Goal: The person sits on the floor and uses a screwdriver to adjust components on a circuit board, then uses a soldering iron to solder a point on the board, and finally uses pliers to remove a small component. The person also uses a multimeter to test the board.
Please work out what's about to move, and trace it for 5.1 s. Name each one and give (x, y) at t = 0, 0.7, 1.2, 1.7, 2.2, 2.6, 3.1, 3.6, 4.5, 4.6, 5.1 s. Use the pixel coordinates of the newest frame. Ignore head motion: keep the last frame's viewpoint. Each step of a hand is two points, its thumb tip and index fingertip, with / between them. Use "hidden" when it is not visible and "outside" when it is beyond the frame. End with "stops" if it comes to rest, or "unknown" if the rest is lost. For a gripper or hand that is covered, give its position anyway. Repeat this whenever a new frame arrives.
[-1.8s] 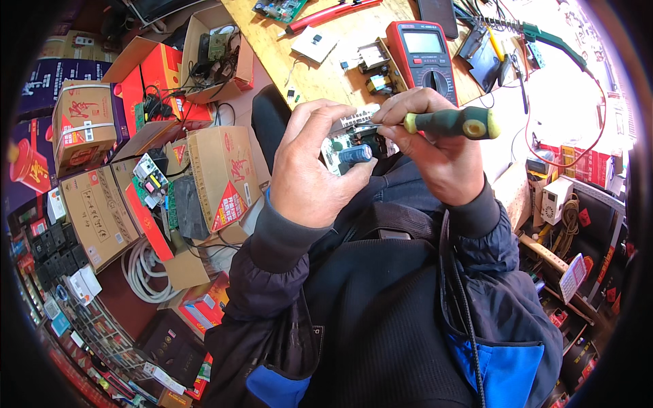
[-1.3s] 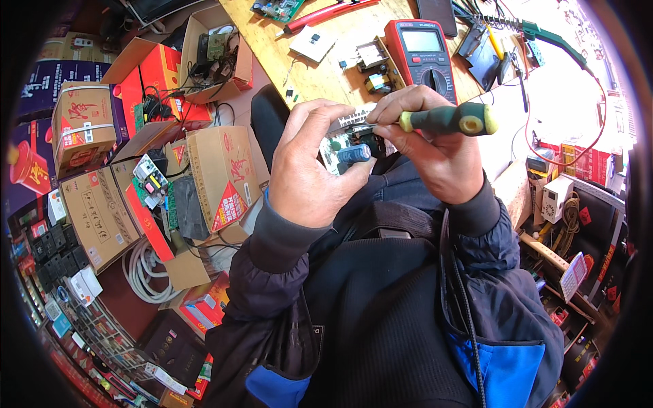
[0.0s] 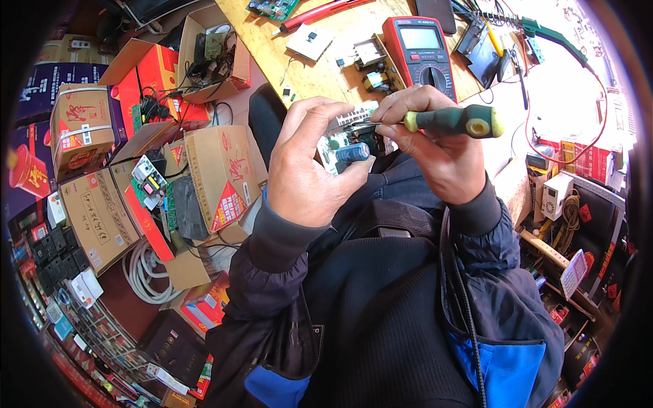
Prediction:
white circuit board with heatsink and blue capacitor: (355, 139) (353, 140) (353, 139) (352, 139) (350, 139) (348, 139) (345, 129) (313, 135) (298, 145) (298, 150) (300, 157)
green and yellow screwdriver: (423, 121) (421, 121) (422, 121) (422, 119) (420, 117) (417, 116) (428, 107) (443, 133) (392, 129) (389, 141) (376, 171)
left hand: (363, 162)/(351, 112) (361, 162)/(350, 113) (360, 163)/(350, 113) (359, 161)/(349, 112) (357, 162)/(346, 112) (355, 160)/(345, 111) (344, 149)/(315, 88) (276, 144)/(272, 73) (254, 115)/(298, 104) (252, 109)/(301, 104) (255, 109)/(305, 92)
right hand: (388, 132)/(385, 119) (387, 131)/(383, 119) (387, 130)/(383, 120) (386, 128)/(385, 117) (386, 130)/(385, 120) (383, 126)/(382, 116) (397, 116)/(395, 103) (394, 133)/(409, 122) (342, 140)/(350, 130) (335, 144)/(348, 135) (325, 157)/(337, 150)

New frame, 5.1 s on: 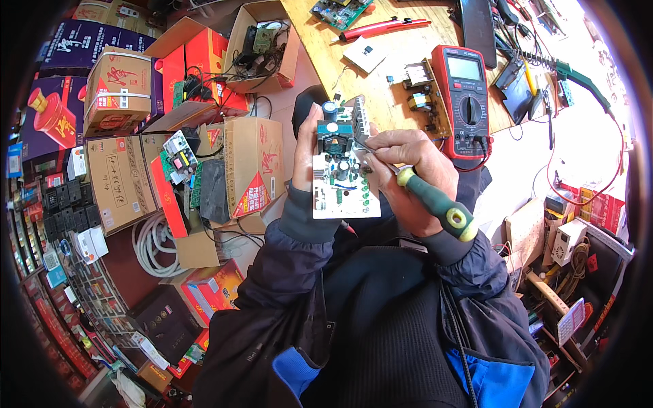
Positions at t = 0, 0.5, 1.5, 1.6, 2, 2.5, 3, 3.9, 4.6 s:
green and yellow screwdriver: (411, 182) (412, 173) (413, 177) (413, 177) (422, 187) (439, 215) stops
left hand: (308, 105)/(356, 100) (310, 108)/(349, 103) (316, 106)/(348, 109) (316, 106)/(348, 109) (306, 109)/(352, 103) (325, 164)/(335, 90) (322, 184)/(334, 95) (324, 189)/(336, 102) (325, 186)/(336, 103)
right hand: (367, 161)/(380, 156) (370, 163)/(381, 156) (374, 164)/(383, 157) (373, 165)/(382, 159) (374, 165)/(389, 163) (385, 187)/(404, 182) (385, 198)/(409, 190) (381, 198)/(407, 190) (381, 194)/(403, 187)

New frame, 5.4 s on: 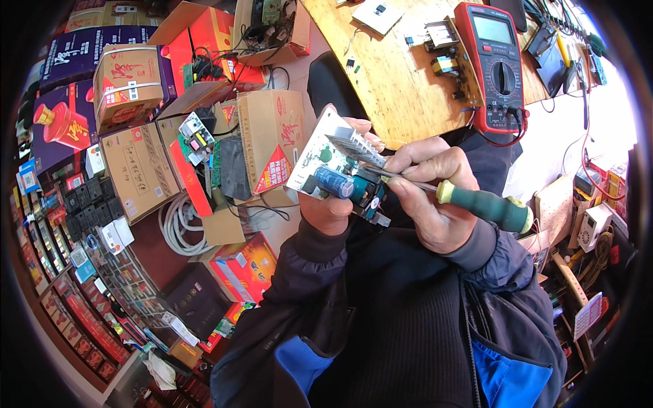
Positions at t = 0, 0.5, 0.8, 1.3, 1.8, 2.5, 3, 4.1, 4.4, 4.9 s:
white circuit board with heatsink and blue capacitor: (339, 171) (346, 173) (347, 174) (349, 177) (351, 177) (349, 174) stops
left hand: (345, 211)/(336, 107) (355, 219)/(344, 112) (358, 223)/(345, 114) (361, 227)/(346, 117) (363, 226)/(349, 116) (358, 222)/(355, 117) (360, 222)/(359, 119) (369, 220)/(352, 114) stops
right hand: (389, 187)/(409, 176) (394, 187)/(412, 178) (396, 188)/(413, 180) (399, 192)/(412, 182) (399, 190)/(411, 179) (402, 188)/(414, 178) stops

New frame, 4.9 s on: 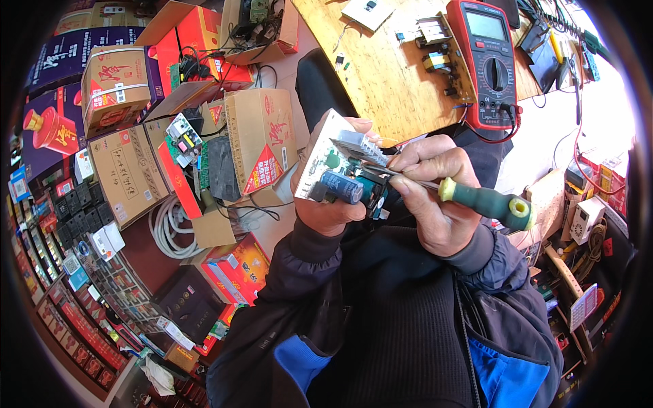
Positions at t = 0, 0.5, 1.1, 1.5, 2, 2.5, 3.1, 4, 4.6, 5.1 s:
green and yellow screwdriver: (451, 191) (453, 192) (453, 189) (453, 190) (454, 190) (453, 189) (453, 189) (455, 188) (440, 178) (441, 178)

